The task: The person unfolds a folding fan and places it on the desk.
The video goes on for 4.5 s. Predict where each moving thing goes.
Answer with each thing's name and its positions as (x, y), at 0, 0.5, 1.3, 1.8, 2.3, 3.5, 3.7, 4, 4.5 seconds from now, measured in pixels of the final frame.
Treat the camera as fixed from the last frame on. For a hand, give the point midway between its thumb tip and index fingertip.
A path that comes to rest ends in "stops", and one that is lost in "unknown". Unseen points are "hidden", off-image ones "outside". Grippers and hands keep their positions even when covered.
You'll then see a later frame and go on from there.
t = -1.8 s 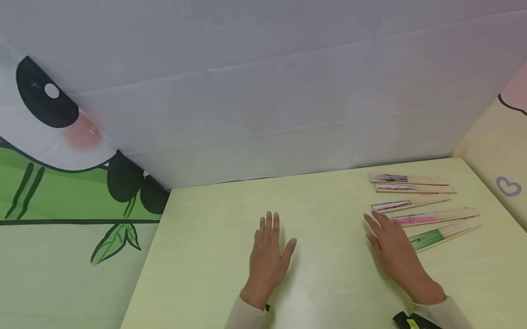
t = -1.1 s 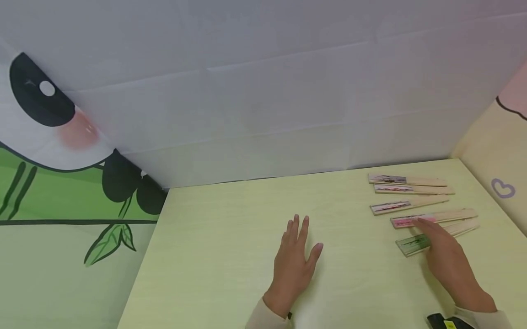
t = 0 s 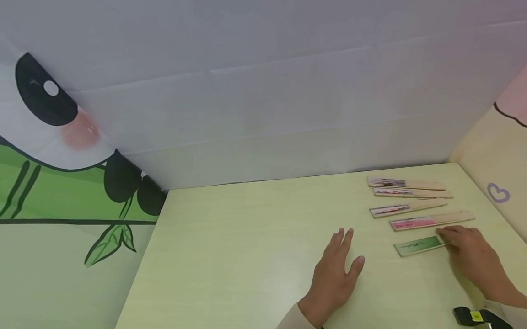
green folding fan: (434, 241) (432, 246) (379, 247) (360, 248) (351, 241) (332, 222) (328, 220) (324, 216) (313, 211)
left hand: (349, 242) (357, 242) (363, 245) (349, 248) (336, 244) (301, 234) (298, 234) (290, 231) (274, 230)
right hand: (433, 238) (430, 248) (371, 253) (351, 252) (349, 246) (346, 230) (344, 229) (341, 227) (331, 225)

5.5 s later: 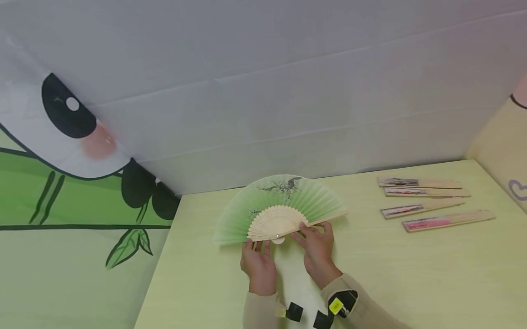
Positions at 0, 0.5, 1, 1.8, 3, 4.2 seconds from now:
green folding fan: (278, 207) (253, 207) (238, 210) (231, 213) stops
left hand: (243, 234) (219, 233) (203, 231) (196, 229) (224, 223) (300, 223)
right hand: (298, 221) (273, 217) (256, 220) (244, 220) (275, 218) (359, 209)

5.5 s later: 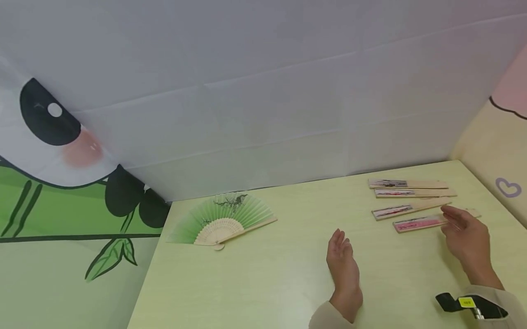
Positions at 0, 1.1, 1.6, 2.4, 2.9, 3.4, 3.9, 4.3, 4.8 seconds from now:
pink folding fan: (436, 220) (426, 232) (392, 239) (372, 246) (361, 239) (353, 232) (344, 228) (336, 223) (319, 214)
left hand: (337, 236) (362, 240) (371, 242) (363, 241) (346, 237) (327, 235) (313, 234) (299, 232) (280, 230)
right hand: (434, 215) (420, 233) (385, 238) (365, 241) (362, 237) (367, 229) (364, 226) (359, 226) (345, 221)

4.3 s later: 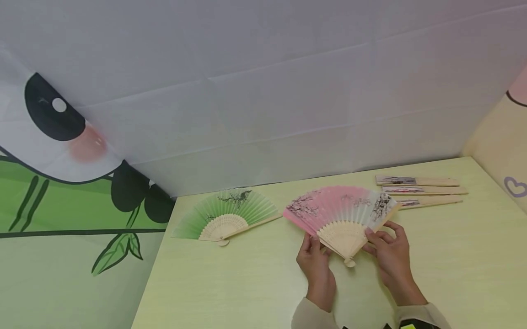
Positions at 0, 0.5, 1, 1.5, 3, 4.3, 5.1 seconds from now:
pink folding fan: (343, 221) (325, 212) (313, 202) (314, 197) (318, 203) stops
white folding fan with red blossoms: (422, 202) (422, 202) (422, 202) (422, 202) (422, 202) (418, 204) (410, 223)
left hand: (304, 230) (285, 227) (278, 223) (278, 219) (295, 221) (349, 223) (374, 226)
right hand: (366, 225) (352, 219) (340, 212) (341, 209) (370, 207) (410, 202) (400, 224)

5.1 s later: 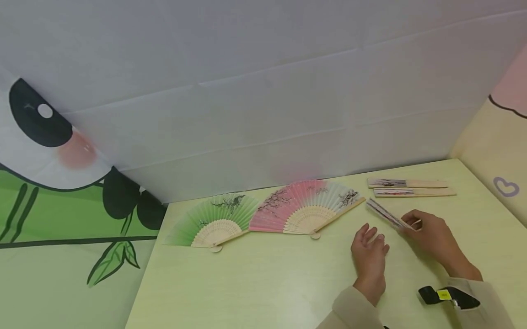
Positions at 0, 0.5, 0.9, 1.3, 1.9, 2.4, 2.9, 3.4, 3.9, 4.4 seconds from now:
white folding fan with red blossoms: (402, 225) (388, 235) (371, 240) (360, 240) (354, 238) (348, 231) (345, 228) (337, 225) (317, 221) (289, 228)
left hand: (367, 229) (379, 239) (363, 242) (350, 241) (342, 241) (324, 237) (309, 238) (296, 240) (272, 243) (243, 258)
right hand: (392, 225) (377, 230) (364, 236) (352, 239) (349, 238) (362, 232) (368, 229) (368, 230) (348, 233) (314, 240)

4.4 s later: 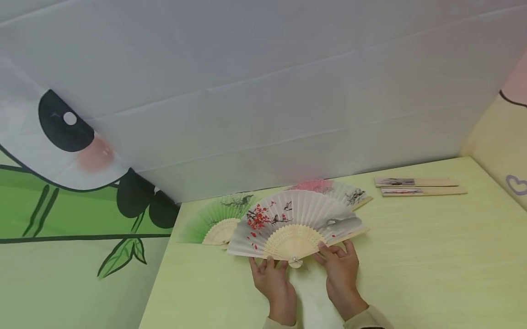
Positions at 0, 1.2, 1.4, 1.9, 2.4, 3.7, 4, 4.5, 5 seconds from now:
white folding fan with red blossoms: (295, 226) (256, 262) stops
folding fan with purple and red pattern: (423, 191) (423, 191) (423, 191) (423, 191) (423, 191) (423, 191) (423, 191) (423, 191) (408, 216)
left hand: (251, 254) (214, 288) (218, 287) (218, 286) (239, 268) (309, 244) (315, 239) (327, 231) (342, 223)
right hand: (319, 238) (278, 271) (278, 274) (292, 278) (317, 256) (401, 221) (409, 216) (418, 208) (422, 208)

